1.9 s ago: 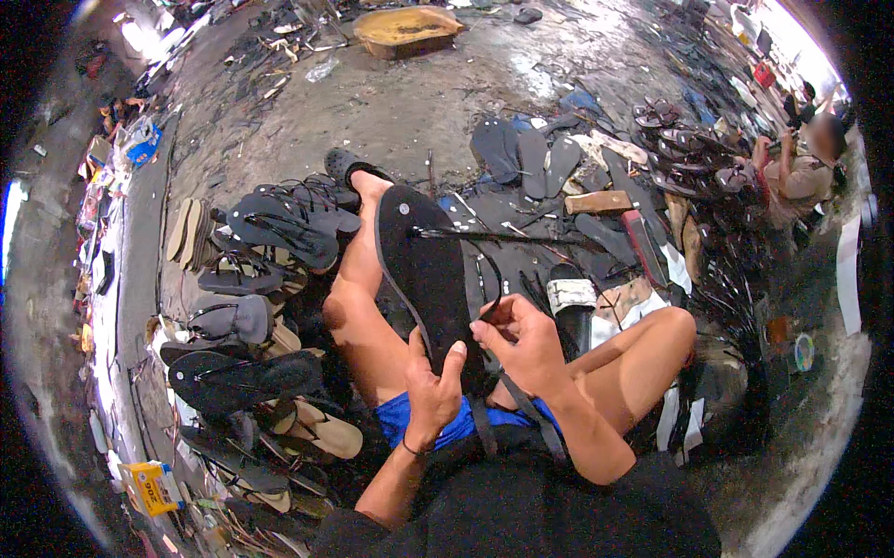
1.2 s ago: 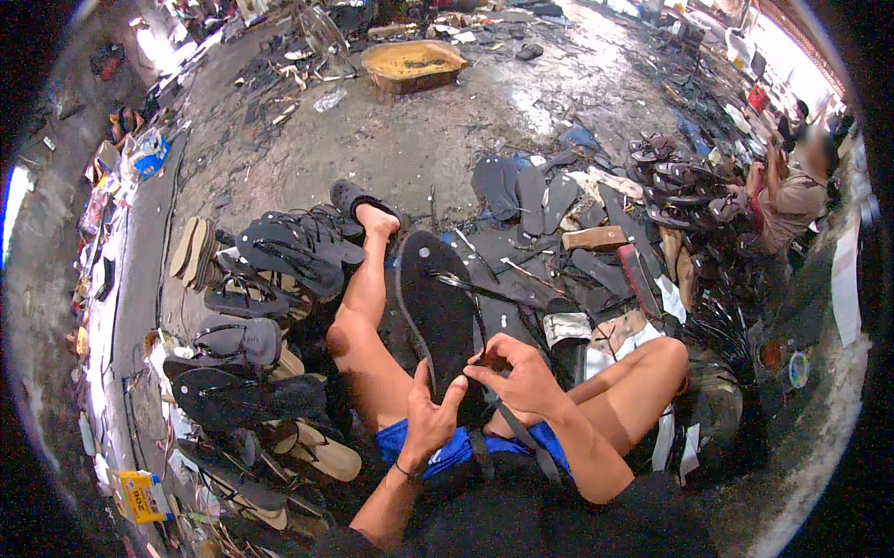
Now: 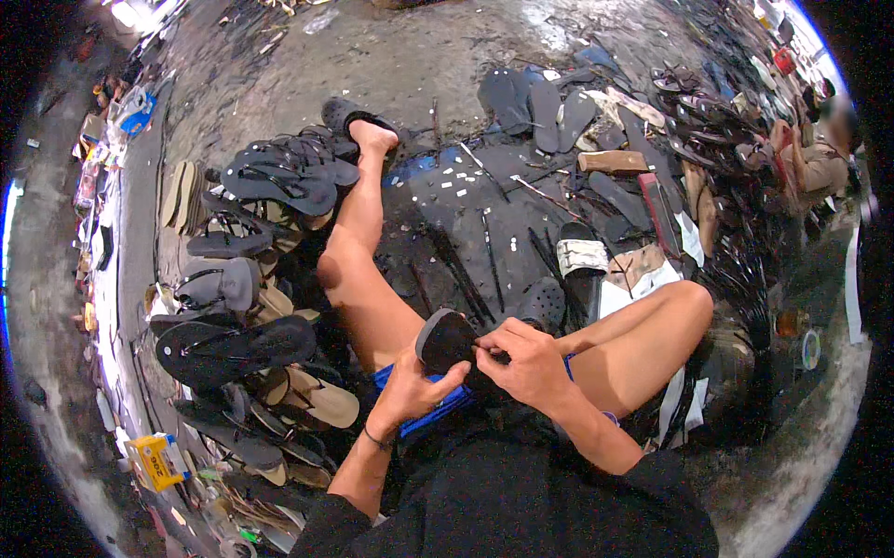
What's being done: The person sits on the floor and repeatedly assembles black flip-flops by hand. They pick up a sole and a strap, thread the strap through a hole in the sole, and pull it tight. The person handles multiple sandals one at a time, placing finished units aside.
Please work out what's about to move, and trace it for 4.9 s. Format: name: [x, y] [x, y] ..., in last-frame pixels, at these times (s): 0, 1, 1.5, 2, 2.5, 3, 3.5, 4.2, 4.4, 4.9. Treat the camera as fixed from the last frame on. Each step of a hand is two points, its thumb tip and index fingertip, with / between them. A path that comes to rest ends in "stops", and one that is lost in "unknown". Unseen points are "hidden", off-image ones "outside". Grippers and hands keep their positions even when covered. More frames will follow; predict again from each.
black flip-flop with strap: [450, 349] [513, 318] [420, 227] [238, 189] stops
black flip-flop sole: [503, 102] [503, 102] [503, 102] [503, 102] [500, 88] [547, 92] [519, 150] [395, 357] [396, 355] [402, 368]
black flip-flop sole: [545, 116] [545, 116] [545, 116] [545, 116] [545, 116] [533, 98] [544, 139] [487, 142] stops
dark blue-black flip-flop sole: [520, 98] [520, 98] [520, 98] [520, 98] [520, 98] [525, 109] [544, 166] [541, 156] stops
left hand: [464, 362]/[456, 329] [484, 348]/[496, 334] [426, 241]/[405, 221] [446, 277]/[405, 243] [456, 288]/[429, 257] [453, 292]/[427, 260] [461, 283]/[440, 255] [372, 334]/[333, 317] [385, 335]/[347, 312] [424, 271]/[415, 258]
right hand: [482, 352]/[485, 342] [509, 250]/[510, 231] [477, 261]/[465, 250] [473, 208]/[479, 198] [503, 122]/[532, 107] [540, 140]/[568, 116] [545, 167]/[553, 165] [534, 249]/[543, 245] [532, 245]/[537, 240] [457, 265]/[467, 262]

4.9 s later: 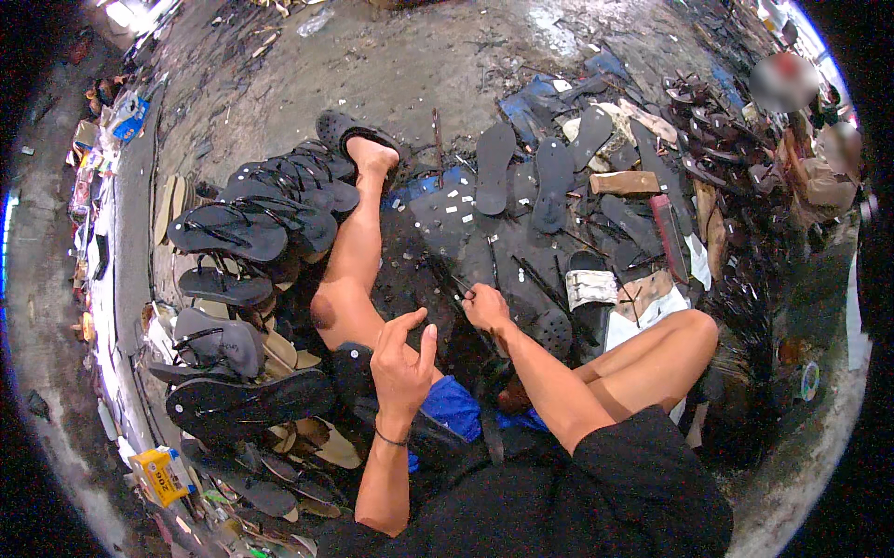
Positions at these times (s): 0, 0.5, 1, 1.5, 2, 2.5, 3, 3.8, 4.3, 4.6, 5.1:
black flip-flop sole: [391, 407] [391, 407] [391, 407] [391, 407] [391, 407] [391, 407] [418, 397] [431, 408] [461, 411] [504, 417] [476, 373]
glossy black strap: [468, 296] [521, 333] [503, 352] [465, 309] [488, 319] [483, 340] [449, 386] [461, 402] [495, 402] [534, 419] [503, 305]
left hand: [430, 326]/[421, 311] [451, 285]/[445, 259] [471, 294]/[458, 268] [375, 272]/[362, 245] [468, 312]/[458, 272] [415, 368]/[384, 338] [429, 400]/[405, 371] [435, 411]/[425, 398] [465, 422]/[464, 403] [490, 437]/[487, 420] [473, 420]/[457, 397]
right hand: [461, 297]/[472, 293] [507, 315]/[496, 299] [493, 340]/[488, 321] [515, 331]/[519, 315] [504, 330]/[501, 313] [482, 347]/[479, 328] [440, 390]/[444, 377] [448, 406]/[452, 394] [495, 406]/[489, 390] [521, 424]/[516, 402] [508, 337]/[512, 331]

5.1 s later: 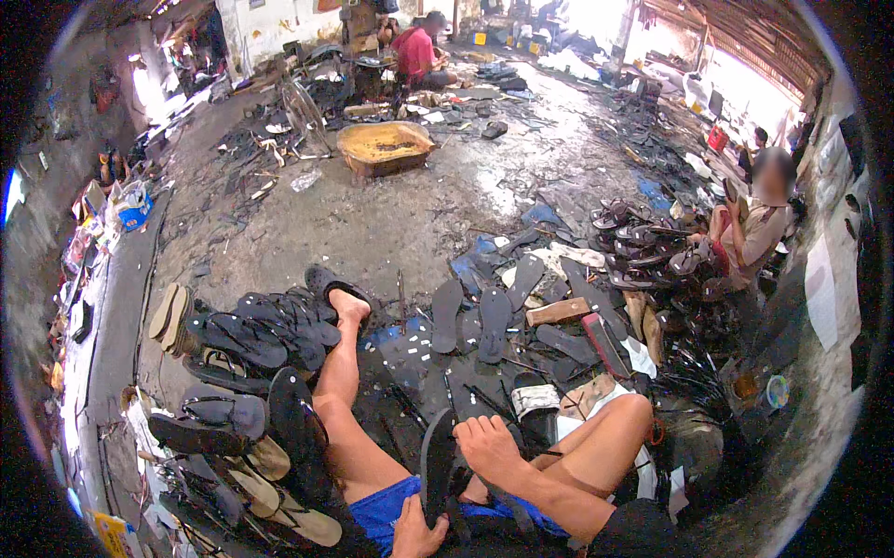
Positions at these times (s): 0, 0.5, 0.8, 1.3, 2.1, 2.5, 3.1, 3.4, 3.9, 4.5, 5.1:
black flip-flop sole: [437, 467] [381, 393] [395, 387] [406, 397] [417, 403] [432, 443] [395, 465] [408, 464] [422, 459] [452, 460] [445, 418]
glossy black strap: [454, 412] [414, 335] [440, 346] [440, 363] [452, 353] [477, 421] [439, 472] [445, 475] [463, 466] [480, 462] [462, 383]
left hand: [440, 512]/[424, 493] [412, 443]/[393, 419] [429, 445]/[413, 423] [428, 449]/[415, 429] [427, 457]/[415, 431] [400, 504]/[393, 472] [412, 483]/[405, 473] [425, 483]/[413, 456] [441, 476]/[431, 456] [461, 474]/[456, 444] [423, 467]/[408, 433]
right hand: [461, 437]/[463, 431] [448, 443]/[452, 436] [441, 428]/[447, 420] [434, 445]/[438, 436] [438, 448]/[430, 434] [490, 397]/[480, 397] [433, 477]/[436, 469] [435, 477]/[439, 467] [451, 472]/[457, 462] [474, 461]/[478, 457] [494, 380]/[493, 361]

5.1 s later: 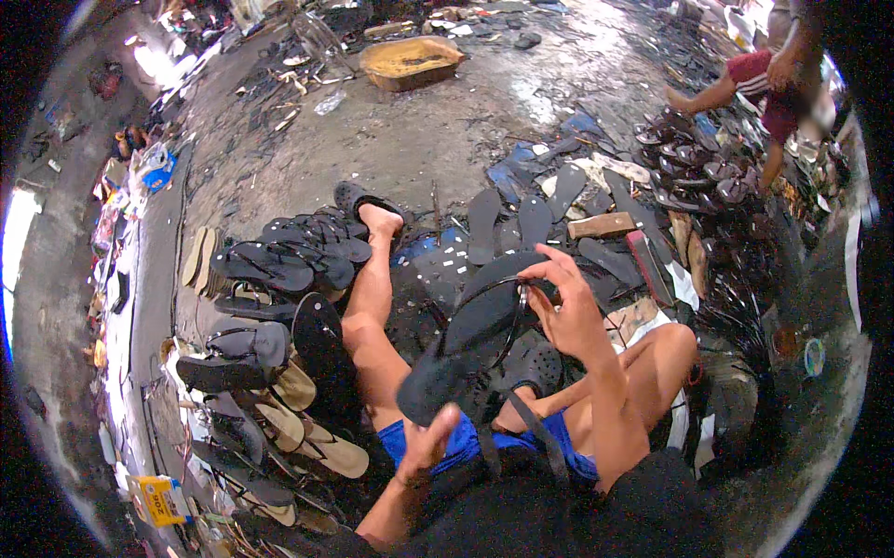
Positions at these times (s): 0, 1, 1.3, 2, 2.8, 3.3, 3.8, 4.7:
black flip-flop sole: [475, 335] [468, 291] [302, 309] [234, 391] stops
black flip-flop sole: [483, 225] [483, 225] [483, 225] [483, 225] [399, 417] [391, 414] stops
black flip-flop with strap: [324, 356] [427, 333] [251, 406] [221, 436] stops
glossy black strap: [496, 296] [465, 284] [285, 276] [222, 385] stops
glossy black strap: hidden hidden hidden hidden [457, 341] [457, 341] [450, 337] [432, 334]
left hand: [450, 392]/[437, 352] [357, 325]/[346, 302] [159, 392]/[145, 375] [382, 399]/[385, 380] [385, 402]/[335, 379] [437, 358]/[429, 342] [403, 293]/[398, 285] [382, 288]/[376, 273]
right hand: [531, 293]/[530, 272] [491, 353]/[487, 315] [375, 352]/[357, 311] [503, 259]/[522, 240] [513, 315]/[522, 313] [535, 333]/[539, 329] [444, 323]/[443, 320] [442, 342]/[437, 331]

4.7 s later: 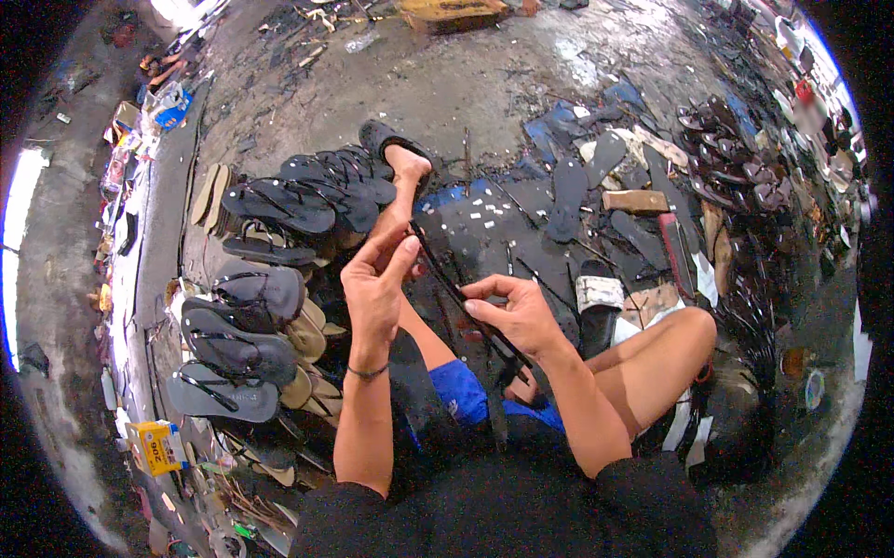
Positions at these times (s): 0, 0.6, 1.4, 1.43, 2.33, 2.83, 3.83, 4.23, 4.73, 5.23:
black flip-flop sole: [416, 393] [416, 393] [416, 393] [416, 393] [436, 375] [439, 370] [484, 366] [459, 371] [460, 312] [436, 283]
glossy black strap: [458, 293] [451, 292] [496, 373] [495, 370] [468, 352] [470, 363] [518, 352] [542, 328] [508, 274] [497, 235]
left hand: [411, 239]/[405, 222] [421, 249]/[410, 231] [402, 344]/[372, 316] [401, 346]/[359, 319] [436, 375]/[422, 355] [437, 374]/[430, 356] [484, 393]/[472, 368] [421, 425]/[420, 397] [456, 378]/[451, 347] [470, 341]/[454, 317]
right hand: [468, 303]/[463, 290] [475, 322]/[468, 309] [480, 355]/[475, 336] [482, 361]/[477, 344] [452, 360]/[461, 348] [458, 364]/[462, 354] [523, 360]/[525, 350] [565, 322]/[567, 317] [519, 329]/[520, 322] [495, 338]/[499, 328]

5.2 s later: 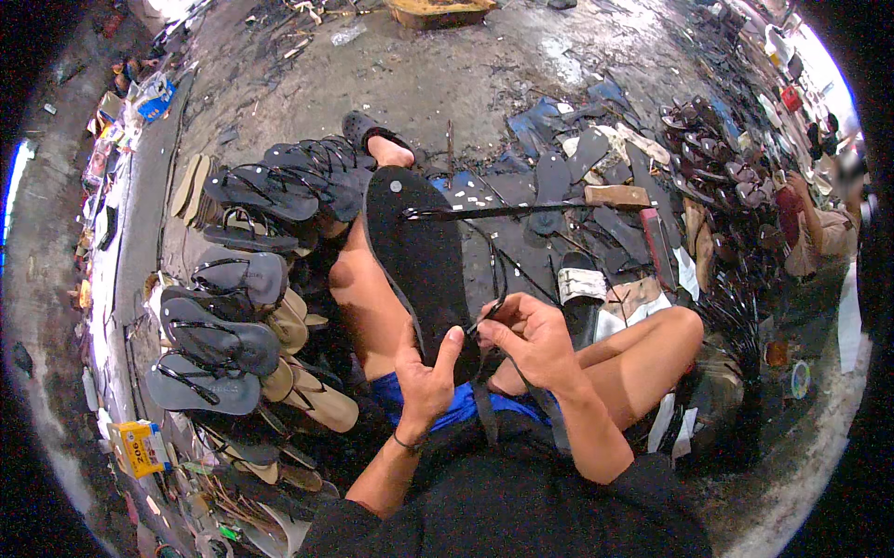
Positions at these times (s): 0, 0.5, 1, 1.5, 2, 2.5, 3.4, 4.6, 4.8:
black flip-flop sole: [422, 268] [425, 271] [429, 274] [430, 273] [434, 275] [440, 270] [451, 265] [480, 277] [478, 273]
glossy black strap: [482, 223] [481, 243] [487, 244] [487, 254] [504, 259] [500, 256] [505, 244] [499, 260] [504, 256]
left hand: [456, 328]/[440, 305] [462, 335]/[443, 308] [468, 338]/[446, 311] [468, 339]/[445, 311] [470, 341]/[453, 320] [474, 342]/[457, 318] [481, 336]/[465, 318] [477, 337]/[472, 308] [479, 332]/[467, 301]
right hand: [482, 325]/[484, 316] [483, 327]/[488, 313] [482, 334]/[484, 323] [476, 336]/[478, 322] [482, 331]/[487, 321] [488, 343]/[492, 330] [495, 332]/[498, 321] [497, 338]/[487, 327] [503, 325]/[490, 314]

